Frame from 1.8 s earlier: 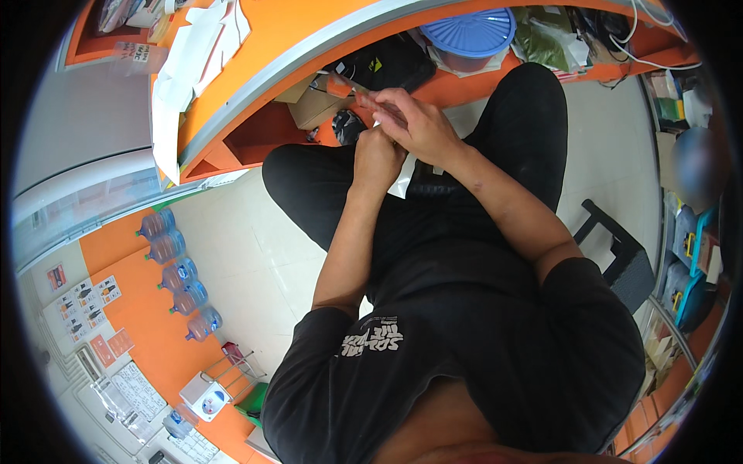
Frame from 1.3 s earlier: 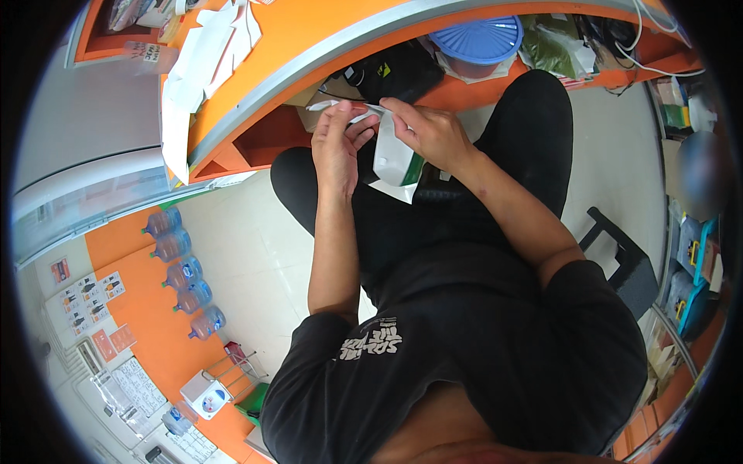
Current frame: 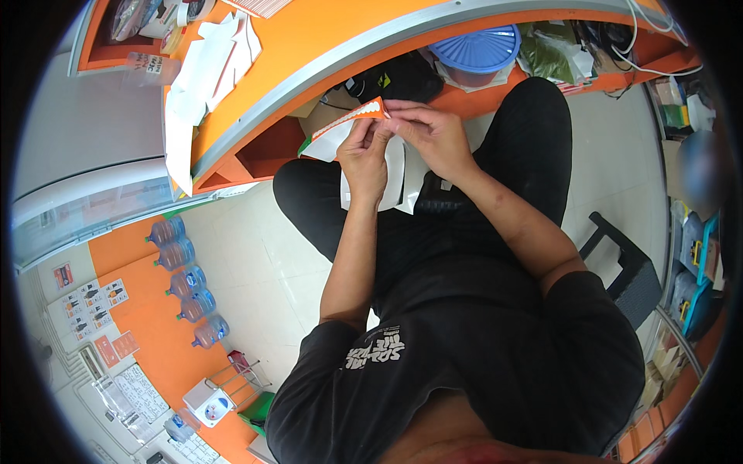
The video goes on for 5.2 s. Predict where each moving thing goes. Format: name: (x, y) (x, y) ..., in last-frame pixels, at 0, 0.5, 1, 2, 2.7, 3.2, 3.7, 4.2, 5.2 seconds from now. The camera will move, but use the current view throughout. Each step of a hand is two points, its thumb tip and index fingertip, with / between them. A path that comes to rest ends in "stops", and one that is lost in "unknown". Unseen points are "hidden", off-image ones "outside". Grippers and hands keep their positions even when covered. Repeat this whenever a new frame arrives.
printed orange, green and white food box: (362, 137) (417, 155) (377, 135) (379, 115) (389, 130) (408, 190) (406, 195) (285, 167) outside
left hand: (390, 123)/(386, 111) (415, 161)/(411, 146) (352, 122)/(350, 126) (371, 138)/(373, 131) (377, 132)/(365, 122) (365, 123)/(376, 137) (374, 116)/(396, 125) (237, 128)/(285, 65) outside
right hand: (394, 123)/(389, 115) (401, 109)/(402, 104) (386, 144)/(386, 135) (384, 138)/(384, 130) (388, 139)/(374, 136) (409, 93)/(408, 116) (413, 90)/(427, 117) (453, 99)/(403, 103) unknown

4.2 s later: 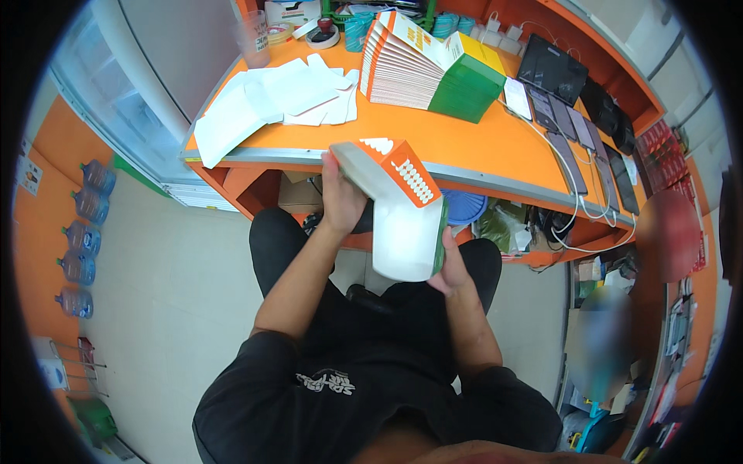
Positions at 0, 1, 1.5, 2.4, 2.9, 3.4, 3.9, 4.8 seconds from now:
printed orange, green and white food box: (401, 206) (439, 42) (439, 55) (410, 53) (410, 53) hidden hidden hidden
printed orange, green and white food box: (241, 109) (241, 109) (241, 109) (239, 119) (359, 226) (340, 255) (353, 243) (359, 253)
left hand: (323, 156)/(373, 145) (404, 20)/(385, 20) (440, 58)/(434, 45) (224, 141)/(222, 132) (289, 269)/(283, 233) (339, 220)/(331, 220) (354, 221)/(349, 220) (341, 236)/(342, 233)
right hand: (449, 226)/(409, 216) (464, 55)/(463, 27) (450, 51)/(461, 35) (457, 43)/(470, 26) (332, 271)/(323, 238) (359, 240)/(361, 229) (375, 233)/(380, 231) (379, 229)/(391, 226)

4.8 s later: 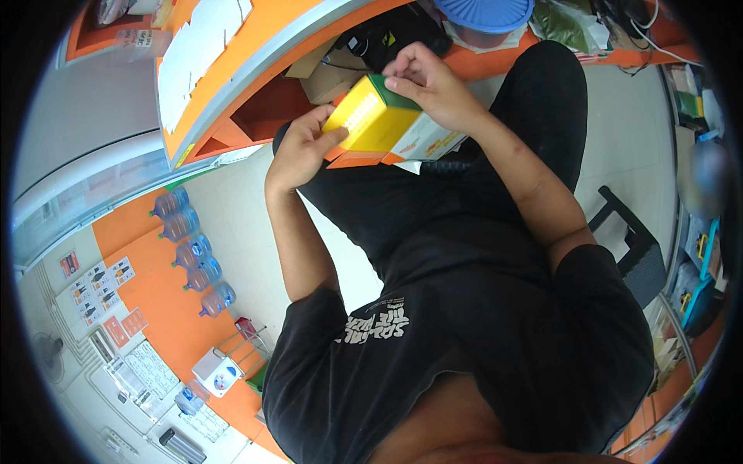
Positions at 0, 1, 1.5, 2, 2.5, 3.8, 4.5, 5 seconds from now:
printed orange, green and white food box: (389, 122) (360, 82) (359, 82) (363, 88) (380, 77) (382, 91) (370, 131) (358, 105)
left hand: (346, 122)/(349, 116) (372, 92)/(366, 79) (377, 93)/(370, 82) (365, 80)/(359, 70) (411, 99)/(396, 80) (395, 74)/(402, 68) (310, 97)/(341, 85) (373, 96)/(371, 85)
right hand: (383, 90)/(400, 76) (385, 86)/(381, 79) (386, 87)/(382, 78) (378, 104)/(373, 91) (400, 66)/(405, 69) (405, 67)/(404, 61) (404, 95)/(385, 59) (384, 101)/(388, 77)

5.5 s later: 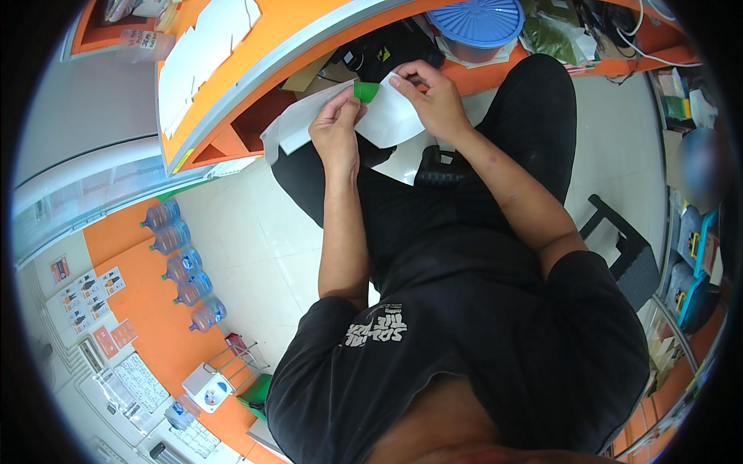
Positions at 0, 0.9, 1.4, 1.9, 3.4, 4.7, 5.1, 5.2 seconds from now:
printed orange, green and white food box: (354, 114) (340, 118) (349, 97) (382, 113) (376, 116) (374, 126) (370, 116) (375, 109)
left hand: (355, 98)/(356, 88) (367, 104)/(365, 93) (386, 106)/(379, 101) (332, 89)/(346, 87) (371, 95)/(368, 84) (339, 99)/(337, 100) (345, 108)/(343, 115) (349, 111)/(346, 117)
right hand: (388, 87)/(391, 83) (381, 99)/(377, 92) (375, 106)/(379, 86) (387, 98)/(384, 86) (389, 90)/(378, 77) (382, 119)/(377, 116) stops

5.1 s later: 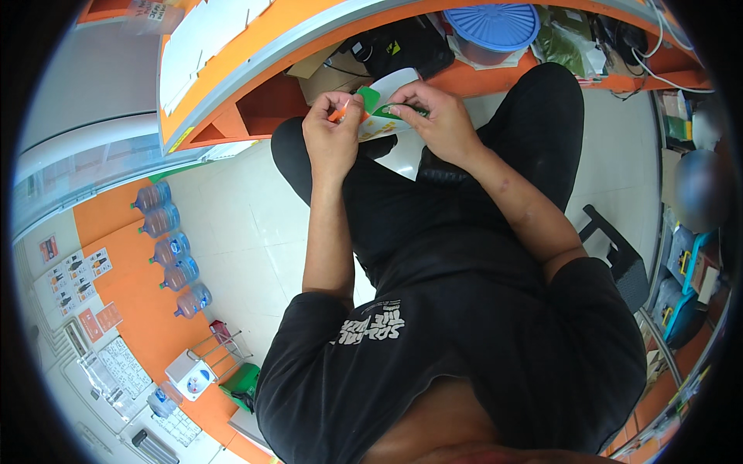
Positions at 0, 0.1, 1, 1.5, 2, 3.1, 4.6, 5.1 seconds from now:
printed orange, green and white food box: (383, 107) (389, 100) (383, 83) (391, 113) (401, 127) (398, 152) hidden hidden
left hand: (358, 96)/(354, 103) (362, 100)/(358, 105) (366, 111)/(370, 103) (371, 124)/(379, 119) (380, 134)/(382, 128) (344, 90)/(367, 95) unknown
right hand: (394, 112)/(394, 105) (394, 113)/(394, 105) (385, 111)/(390, 108) (383, 128)/(384, 120) (390, 142)/(390, 143) (392, 65)/(406, 77) unknown

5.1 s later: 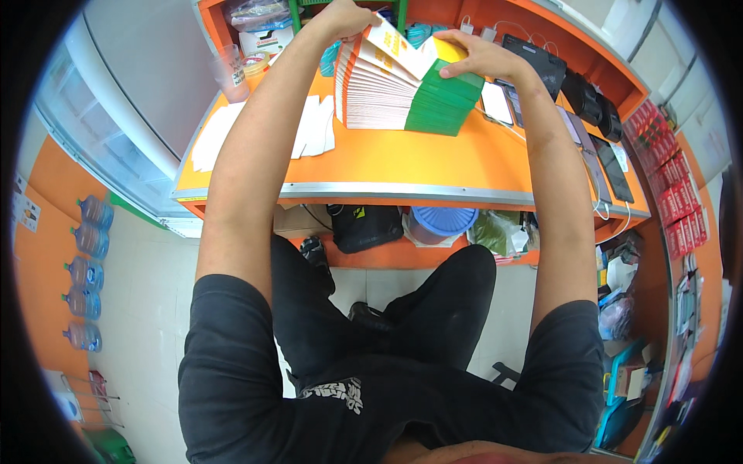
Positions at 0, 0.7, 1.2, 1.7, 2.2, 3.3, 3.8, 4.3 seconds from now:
printed orange, green and white food box: (420, 58) (401, 71) (369, 70) stops
stack of flat white box blanks: (279, 130) (279, 130) (279, 130) (279, 130) (274, 131) (230, 133) (238, 146) (257, 161)
left hand: (375, 22)/(364, 26) (405, 77)/(404, 60) (347, 39)/(350, 35) (232, 140)/(216, 134) (227, 134)/(221, 131) (175, 162)/(165, 157) (192, 170)/(177, 177) (226, 215)/(224, 202)
right hand: (440, 70)/(437, 38) (414, 66)/(425, 46) (418, 67)/(430, 47) (430, 58)/(436, 51) (433, 58)/(440, 52) (297, 105)/(305, 90) (295, 105)/(307, 93) (310, 116)/(324, 94)

